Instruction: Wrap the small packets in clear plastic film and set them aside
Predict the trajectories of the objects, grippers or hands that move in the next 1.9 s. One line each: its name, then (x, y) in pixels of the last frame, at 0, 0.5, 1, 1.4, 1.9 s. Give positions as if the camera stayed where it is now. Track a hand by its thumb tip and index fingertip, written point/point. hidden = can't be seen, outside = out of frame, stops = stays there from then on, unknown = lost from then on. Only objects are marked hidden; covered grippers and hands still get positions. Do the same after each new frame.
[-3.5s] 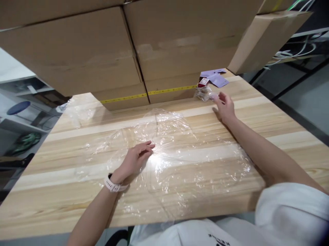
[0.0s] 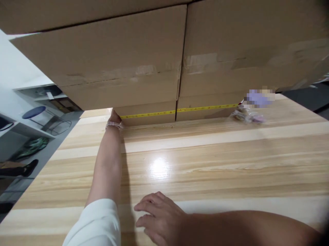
right hand: (145, 231)/(137, 227) (143, 232)/(138, 226) (142, 226)/(139, 226) (149, 223)/(143, 218) (236, 153)/(247, 136)

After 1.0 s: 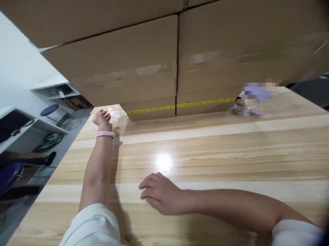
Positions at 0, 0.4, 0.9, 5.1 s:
left hand: (102, 109)/(103, 108) (109, 118)/(88, 107) unknown
right hand: (146, 198)/(143, 199) (151, 196)/(147, 193) (231, 143)/(242, 127) unknown

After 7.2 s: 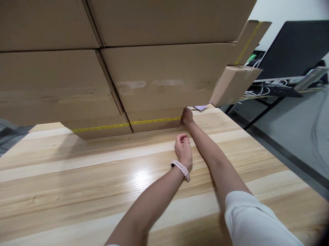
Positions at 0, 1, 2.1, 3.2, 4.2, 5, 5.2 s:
crinkled clear plastic film: hidden hidden hidden (51, 137) (66, 132) (56, 151) (67, 193)
small dark brown packets: hidden hidden hidden hidden hidden (61, 147) (78, 185)
left hand: (186, 138)/(187, 136) (188, 140)/(187, 136) (187, 140)/(187, 136) (160, 155)/(159, 152) (74, 136)/(72, 137) (59, 162)/(60, 165) (67, 201)/(64, 209)

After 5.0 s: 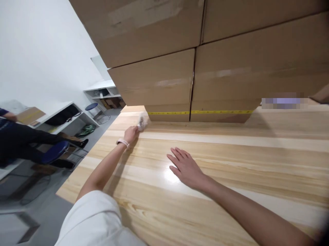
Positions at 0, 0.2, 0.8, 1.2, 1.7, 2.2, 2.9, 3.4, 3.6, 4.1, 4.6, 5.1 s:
crinkled clear plastic film: (142, 122) (154, 148) (215, 183) (207, 192) (203, 194) (193, 189) (205, 192) (215, 203) (206, 200) (206, 227) (202, 205) (207, 206)
small dark brown packets: (141, 122) (153, 148) (205, 168) (196, 173) (196, 175) (182, 166) (191, 174) (197, 182) (197, 182) (197, 183) (197, 174) (202, 178)
left hand: (139, 131)/(139, 133) (147, 155)/(145, 159) (196, 173)/(192, 172) (197, 180)/(191, 169) (194, 180)/(188, 165) (172, 154)/(171, 157) (166, 159)/(162, 157) (165, 171)/(165, 166) (173, 176)/(174, 160) (173, 214)/(171, 210) (187, 193)/(182, 185) (176, 165)/(174, 159)
right hand: (171, 166)/(168, 156) (177, 153)/(175, 142) (208, 167)/(209, 158) (198, 177)/(201, 159) (199, 182)/(195, 158) (211, 185)/(200, 166) (242, 187)/(232, 172) (268, 183)/(262, 185) (234, 189)/(228, 169) outside (213, 198)/(210, 180) (217, 207)/(215, 198)

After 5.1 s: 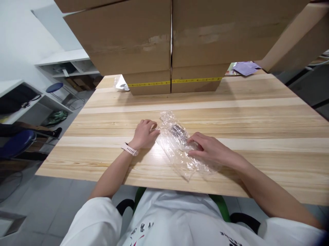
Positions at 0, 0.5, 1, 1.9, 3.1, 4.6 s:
crinkled clear plastic film: (181, 145) (177, 155) (165, 143) (170, 143) (180, 148) (183, 147)
left hand: (158, 130)/(157, 126) (159, 125)/(154, 127) (138, 120)/(136, 116) (179, 152)/(178, 128) (179, 158)/(179, 129) unknown
right hand: (189, 151)/(189, 146) (171, 140)/(164, 137) (174, 139)/(166, 128) (185, 137)/(180, 130) (190, 133)/(189, 128) (208, 108)/(211, 107)

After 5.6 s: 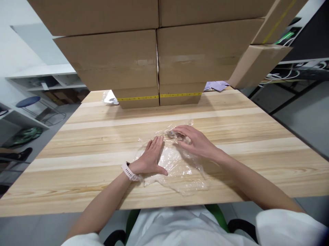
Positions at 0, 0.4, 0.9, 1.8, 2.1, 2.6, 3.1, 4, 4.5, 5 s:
crinkled clear plastic film: (175, 160) (170, 159) (162, 154) (162, 146) (163, 147) (165, 150) (167, 156) (165, 155) (166, 157) (163, 157)
small dark brown packets: (176, 135) (168, 138) (172, 136) (180, 138) (180, 138) (180, 138) (180, 138) (180, 138) (180, 138) (166, 141)
left hand: (171, 177)/(164, 136) (169, 169)/(163, 137) (145, 152)/(147, 137) (178, 173)/(189, 168) (175, 175)/(186, 173) (174, 180)/(185, 177) (174, 191)/(185, 190) (173, 193)/(184, 192) (175, 204)/(184, 194) (167, 175)/(170, 180)
right hand: (179, 142)/(171, 132) (169, 140)/(164, 133) (169, 139)/(166, 133) (183, 162)/(177, 153) (185, 157)/(187, 152) (207, 161)/(205, 153) (199, 143)/(197, 140) (189, 135)/(189, 130) (188, 132)/(184, 126) (163, 148)/(161, 150)

